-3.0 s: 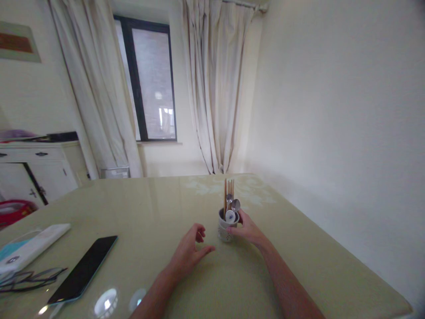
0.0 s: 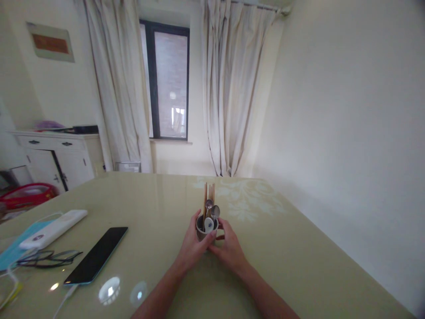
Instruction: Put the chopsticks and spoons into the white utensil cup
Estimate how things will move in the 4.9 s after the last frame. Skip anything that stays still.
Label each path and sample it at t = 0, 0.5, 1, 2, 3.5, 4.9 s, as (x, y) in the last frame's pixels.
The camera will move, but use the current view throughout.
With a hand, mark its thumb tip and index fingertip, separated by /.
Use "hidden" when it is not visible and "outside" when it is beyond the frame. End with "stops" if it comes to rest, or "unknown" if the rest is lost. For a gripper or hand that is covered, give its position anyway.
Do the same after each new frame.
white utensil cup: (207, 232) (207, 244) (207, 253) (208, 254) (208, 255) (205, 252)
bunch of wooden chopsticks: (208, 200) (208, 200) (200, 215) (197, 224) (195, 225) (171, 215)
left hand: (213, 229)/(202, 211) (205, 225)/(208, 222) (208, 223)/(210, 221) (208, 222)/(210, 225) (201, 216)/(206, 222) (182, 209)/(173, 228)
right hand: (206, 242)/(213, 219) (213, 240)/(212, 223) (208, 260)/(208, 228) (206, 264)/(209, 224) (207, 264)/(205, 239) (207, 260)/(206, 236)

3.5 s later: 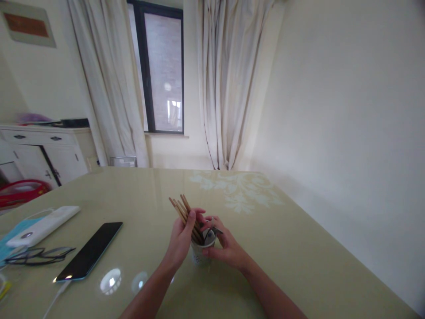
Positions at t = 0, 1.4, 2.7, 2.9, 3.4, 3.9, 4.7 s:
bunch of wooden chopsticks: (188, 220) (165, 210) (164, 215) (166, 215) (162, 224) stops
metal spoons: (213, 230) (213, 230) (213, 230) (213, 230) (213, 230) (218, 225) (234, 215)
left hand: (196, 210)/(202, 215) (177, 203)/(169, 222) (166, 219)/(161, 218) (171, 219)/(164, 210) (195, 213)/(200, 212) (207, 222)/(209, 225) (205, 218)/(210, 221)
right hand: (202, 256)/(201, 232) (203, 252)/(202, 229) (202, 255)/(201, 224) (202, 254)/(203, 219) (210, 243)/(205, 218) (218, 222)/(211, 226) (246, 204)/(239, 210)

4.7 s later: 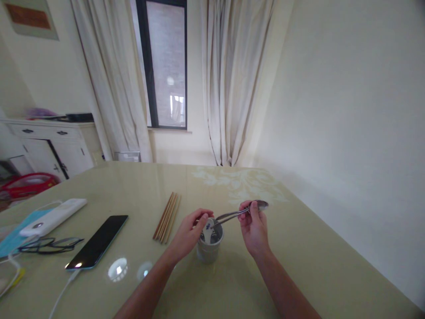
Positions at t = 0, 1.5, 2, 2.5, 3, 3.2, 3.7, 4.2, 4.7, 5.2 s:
metal spoons: (242, 212) (162, 202) (161, 206) (162, 207) (155, 216) stops
white ceramic spoon: (209, 230) (209, 230) (209, 230) (209, 230) (209, 234) (208, 233) (152, 210) stops
left hand: (210, 214)/(214, 216) (154, 210)/(156, 214) (156, 211)/(158, 214) (161, 210)/(161, 212) (212, 222)/(213, 221) (210, 220)/(214, 221) (153, 197)/(154, 194) (150, 206)/(151, 205) stops
right hand: (252, 201)/(244, 206) (228, 209)/(223, 208) (227, 210)/(222, 209) (224, 212)/(219, 212) (218, 228)/(210, 216) (216, 228)/(207, 219) (217, 225)/(208, 220) (217, 225)/(208, 220) (219, 225)/(208, 220) (220, 249)/(208, 215)

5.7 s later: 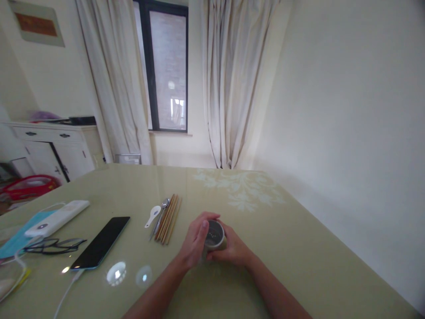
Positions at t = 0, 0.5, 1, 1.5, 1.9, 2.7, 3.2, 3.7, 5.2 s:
white utensil cup: (213, 240) (212, 239) (209, 242) (208, 242) (209, 240) (179, 210) (180, 213) (179, 213) (216, 237)
left hand: (204, 217)/(216, 216) (205, 214)/(215, 217) (199, 217)/(212, 219) (196, 215)/(211, 217) (201, 217)/(212, 216) (187, 207)/(176, 193) (156, 200)/(159, 194) (167, 199)/(171, 197) (170, 214)/(170, 217)
right hand: (207, 261)/(205, 226) (205, 259)/(204, 228) (205, 267)/(203, 225) (206, 270)/(203, 222) (205, 265)/(204, 222) (206, 239)/(211, 215) (219, 216)/(217, 218) (226, 211)/(219, 220) (214, 253)/(213, 220)

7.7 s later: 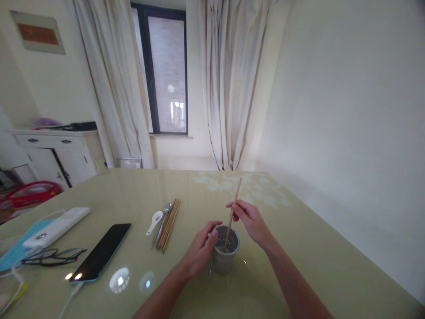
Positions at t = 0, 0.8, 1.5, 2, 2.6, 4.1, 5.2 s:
wooden chopstick: (232, 214) (226, 222) stops
wooden chopstick: hidden hidden (180, 217) (232, 224) (244, 216) (226, 221) (226, 221)
wooden chopstick: hidden hidden hidden hidden hidden (222, 218) (234, 217)
left hand: (217, 228)/(223, 224) (182, 216)/(182, 218) (177, 219)/(175, 224) (215, 236)/(217, 234) (171, 220)/(173, 216) (213, 226)/(211, 231) (170, 220)/(168, 222)
right hand: (232, 204)/(227, 208) (230, 211)/(221, 220) (243, 203)/(228, 211) (234, 227)/(226, 216) (245, 205)/(239, 198) (224, 216)/(221, 219) (234, 209)/(231, 213)

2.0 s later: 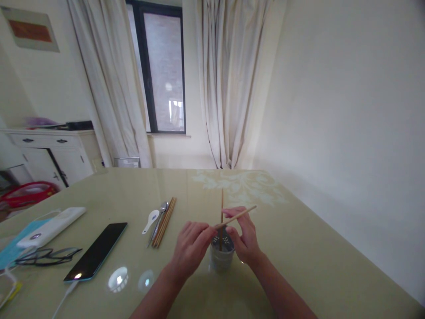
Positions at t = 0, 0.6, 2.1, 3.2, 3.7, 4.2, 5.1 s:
wooden chopstick: (227, 222) (239, 213) (222, 218) stops
wooden chopstick: hidden hidden (218, 216) (230, 215) (224, 218) stops
wooden chopstick: hidden hidden hidden hidden (174, 218) (216, 217) (232, 215)
left hand: (211, 234)/(213, 232) (168, 219)/(170, 215) (210, 224)/(208, 229) (167, 219)/(165, 221) (168, 220)/(168, 222) (209, 223)/(208, 225) (165, 220)/(168, 219)
right hand: (229, 224)/(222, 214) (240, 202)/(235, 196) (220, 214)/(218, 217) (229, 207)/(227, 211) (226, 210)/(223, 216) (220, 214)/(217, 219) (234, 208)/(233, 210)

